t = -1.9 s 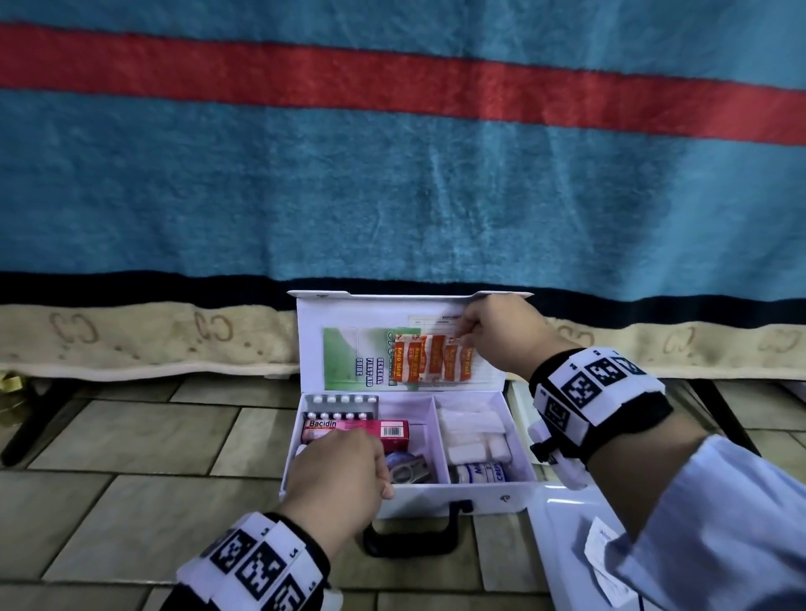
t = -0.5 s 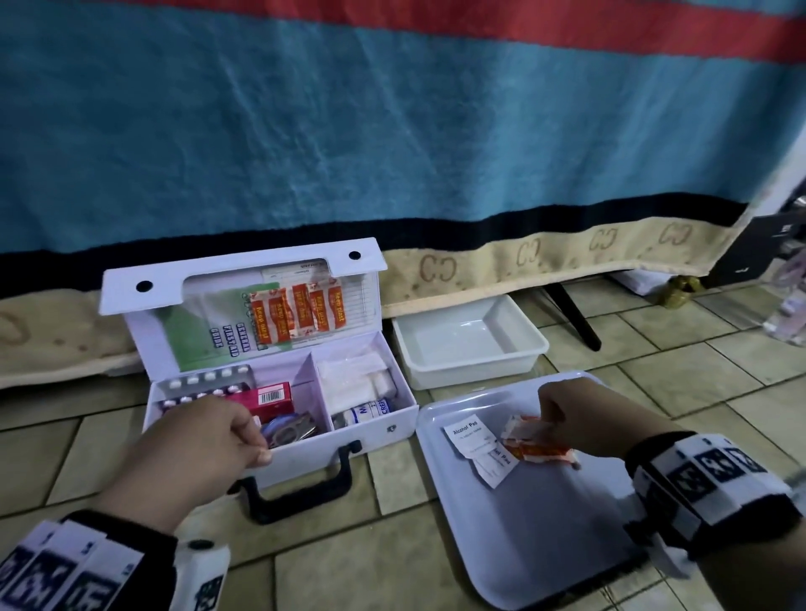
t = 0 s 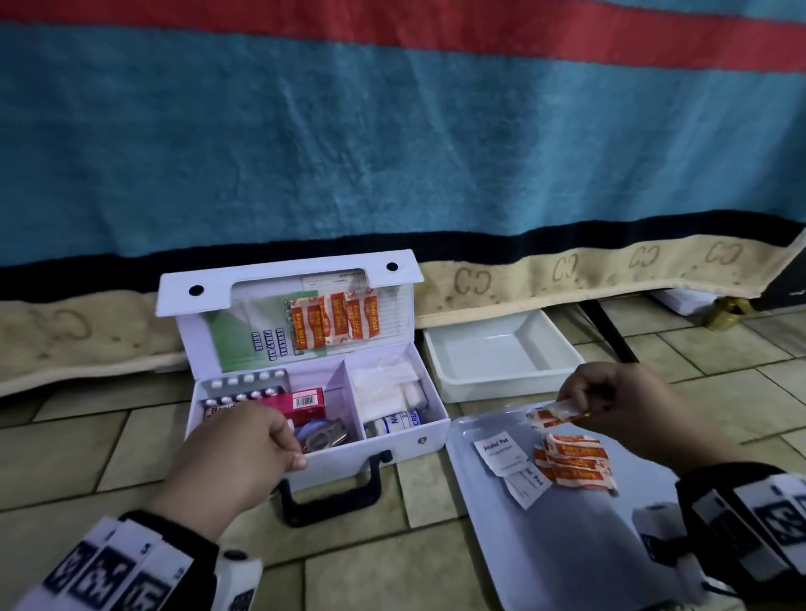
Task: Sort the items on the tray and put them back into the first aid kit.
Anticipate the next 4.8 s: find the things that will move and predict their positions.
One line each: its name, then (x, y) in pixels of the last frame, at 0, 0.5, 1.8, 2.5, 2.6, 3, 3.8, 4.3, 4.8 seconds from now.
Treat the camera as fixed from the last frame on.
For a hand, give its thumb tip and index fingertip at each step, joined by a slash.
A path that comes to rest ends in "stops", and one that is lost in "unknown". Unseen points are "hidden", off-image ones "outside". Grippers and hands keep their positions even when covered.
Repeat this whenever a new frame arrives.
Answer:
orange adhesive bandage packet: (552, 415) (564, 439) (377, 255) (379, 281) (384, 286) (384, 288) (382, 315) stops
right hand: (577, 422)/(579, 415) (575, 454)/(571, 443) (376, 245)/(367, 254) (381, 271)/(374, 273) (385, 279)/(377, 278) (390, 265)/(371, 272) (387, 275)/(370, 282) (498, 360)/(490, 344) (573, 497)/(567, 457)

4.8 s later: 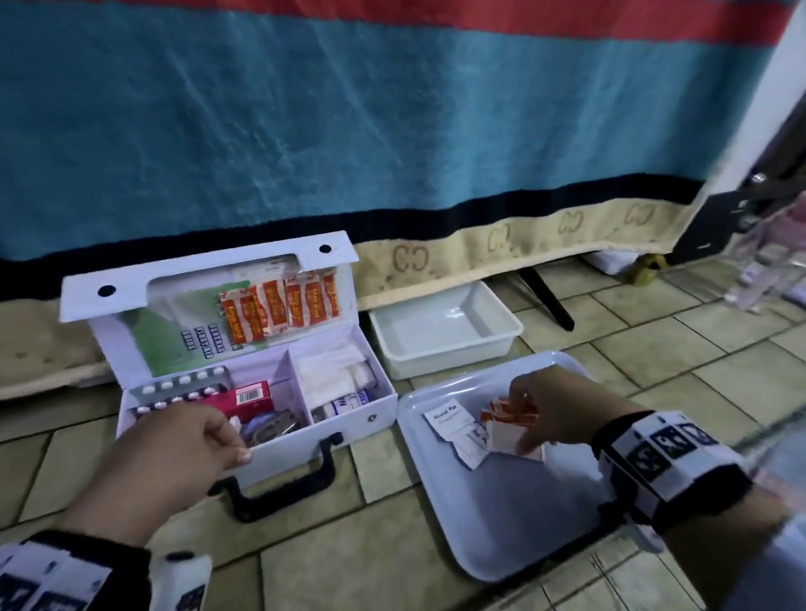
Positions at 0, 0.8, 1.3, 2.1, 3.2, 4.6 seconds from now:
orange adhesive bandage packet: (511, 437) (503, 389) (331, 346) (243, 266) (229, 295) (237, 311)
left hand: (256, 453)/(244, 461) (256, 455)/(240, 461) (258, 443)/(239, 454) (236, 432)/(238, 446) (243, 432)/(234, 447) (255, 446)/(238, 459)
right hand: (517, 451)/(511, 415) (505, 406)/(522, 400) (328, 378)/(353, 364) (264, 262)/(255, 257) (240, 270)/(230, 280) (505, 391)/(504, 377)

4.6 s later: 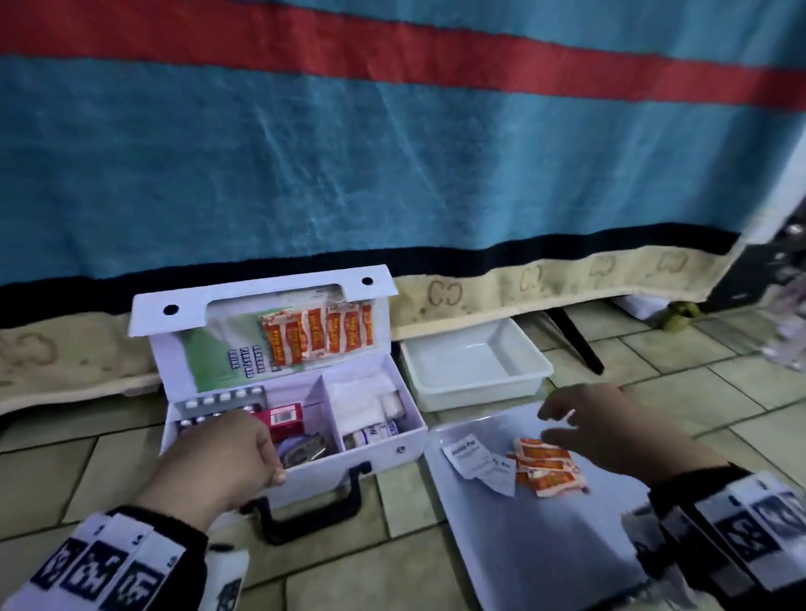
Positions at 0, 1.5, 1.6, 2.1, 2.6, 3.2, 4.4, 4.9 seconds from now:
orange adhesive bandage packet: (540, 451) (501, 394) (448, 399) (342, 282) (315, 304) (313, 322) (311, 330) (311, 330)
orange adhesive bandage packet: (555, 480) (555, 480) hidden hidden hidden hidden (549, 479) (561, 463)
left hand: (289, 469)/(274, 480) (288, 469)/(275, 482) (289, 467)/(274, 481) (275, 459)/(267, 480) (277, 461)/(268, 477) (271, 457)/(268, 477) (284, 466)/(272, 484) (289, 473)/(277, 483)
right hand: (536, 433)/(534, 419) (504, 401)/(511, 406) (451, 409)/(460, 403) (343, 278)/(339, 287) (308, 299)/(304, 297) (310, 298)/(300, 303) (552, 486)/(556, 478) (571, 492)/(580, 476)

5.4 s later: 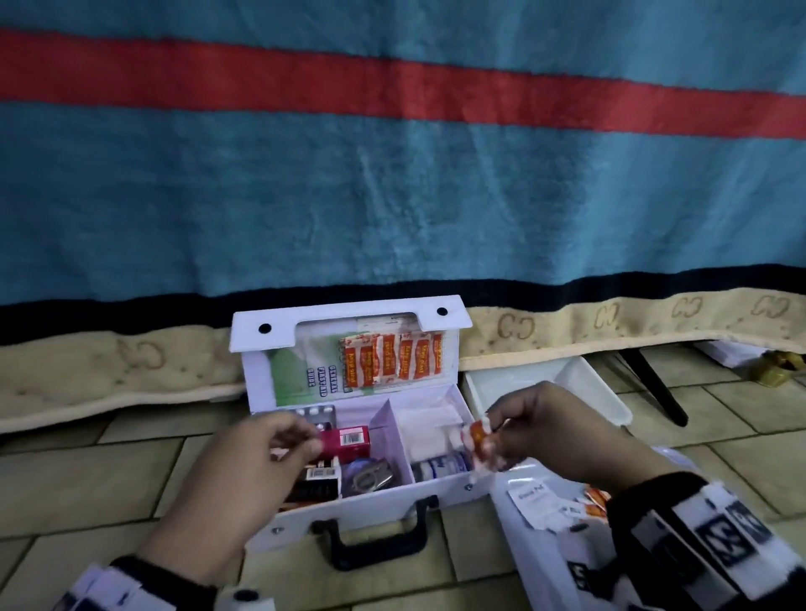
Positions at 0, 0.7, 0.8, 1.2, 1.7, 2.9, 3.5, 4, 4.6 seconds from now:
orange adhesive bandage packet: (474, 438) (290, 332) (290, 337) (285, 350) (285, 351) (281, 368) (288, 366) stops
left hand: (325, 449)/(327, 452) (244, 364)/(255, 288) (247, 367)/(254, 291) (237, 365)/(261, 308) (239, 366)/(260, 306) (240, 360)/(260, 302) (248, 383)/(254, 334) (437, 476)/(433, 466) (425, 474)/(433, 482)
right hand: (484, 456)/(490, 458) (296, 329)/(280, 327) (298, 330)/(280, 328) (286, 335)/(269, 336) (275, 331)/(267, 328) (288, 337)/(262, 312) (457, 364)/(463, 362) (637, 497)/(637, 488) (642, 505)/(645, 499)

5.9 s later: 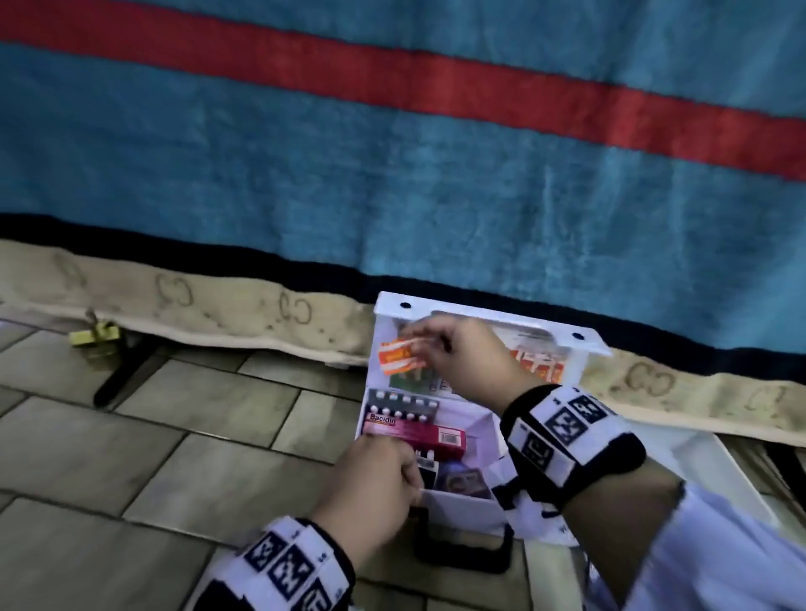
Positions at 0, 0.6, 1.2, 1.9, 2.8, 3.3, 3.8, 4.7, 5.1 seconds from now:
orange adhesive bandage packet: (402, 357) (449, 336) (442, 346) (438, 354) (448, 365) stops
orange adhesive bandage packet: hidden hidden hidden hidden hidden outside (733, 603) outside (778, 566)
left hand: (416, 484)/(418, 497) (427, 484)/(423, 482) (425, 482)/(423, 481) (420, 481)/(422, 483) (417, 489)/(415, 494) (642, 538)/(626, 545) outside (681, 604)/outside (701, 553)/(719, 566)
right hand: (413, 347)/(400, 338) (460, 318)/(443, 316) (469, 321)/(424, 308) (463, 325)/(425, 297) (509, 335)/(496, 312) outside/(750, 591) (791, 610)/(774, 608) outside outside

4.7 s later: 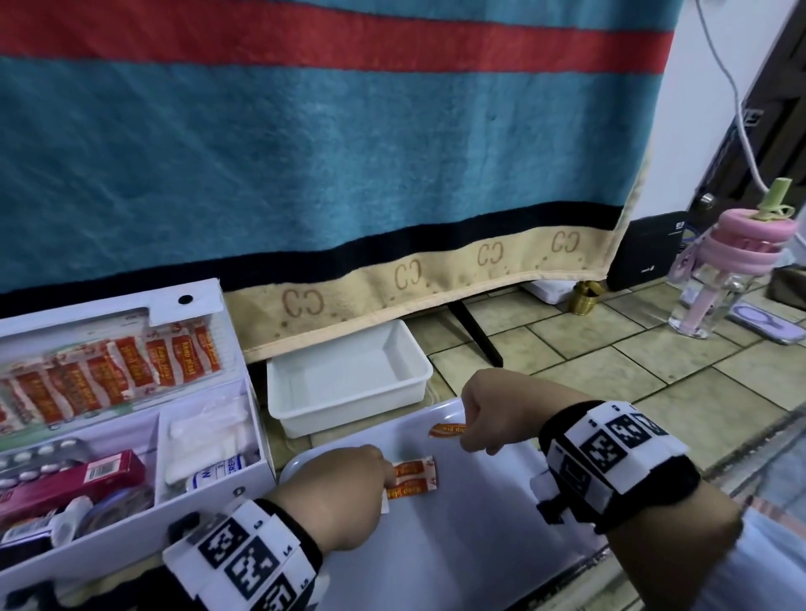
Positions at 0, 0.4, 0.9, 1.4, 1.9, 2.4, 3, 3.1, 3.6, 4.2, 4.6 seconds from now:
orange adhesive bandage packet: (448, 430) (400, 415) (155, 393) (124, 341) (125, 362) (117, 365) (126, 363) stops
orange adhesive bandage packet: (411, 477) (411, 477) (411, 477) (411, 477) (411, 477) (411, 477) (411, 477) (411, 477) (413, 487) (280, 395) (153, 289)
left hand: (365, 486)/(395, 478) (329, 444)/(354, 444) (74, 395)/(72, 318) (53, 404)/(68, 335) (55, 399)/(69, 330) (56, 392)/(61, 318) (73, 423)/(95, 350) (97, 458)/(123, 419) (100, 545)/(81, 540) (101, 542)/(92, 536) (100, 544)/(91, 535)
right hand: (465, 439)/(475, 439) (422, 421)/(417, 414) (165, 378)/(163, 382) (132, 323)/(110, 324) (129, 328)/(117, 334) (120, 325)/(96, 339) (378, 458)/(366, 442) (385, 478)/(376, 439) (393, 481)/(399, 470) (270, 400)/(264, 396) (159, 295)/(138, 297)

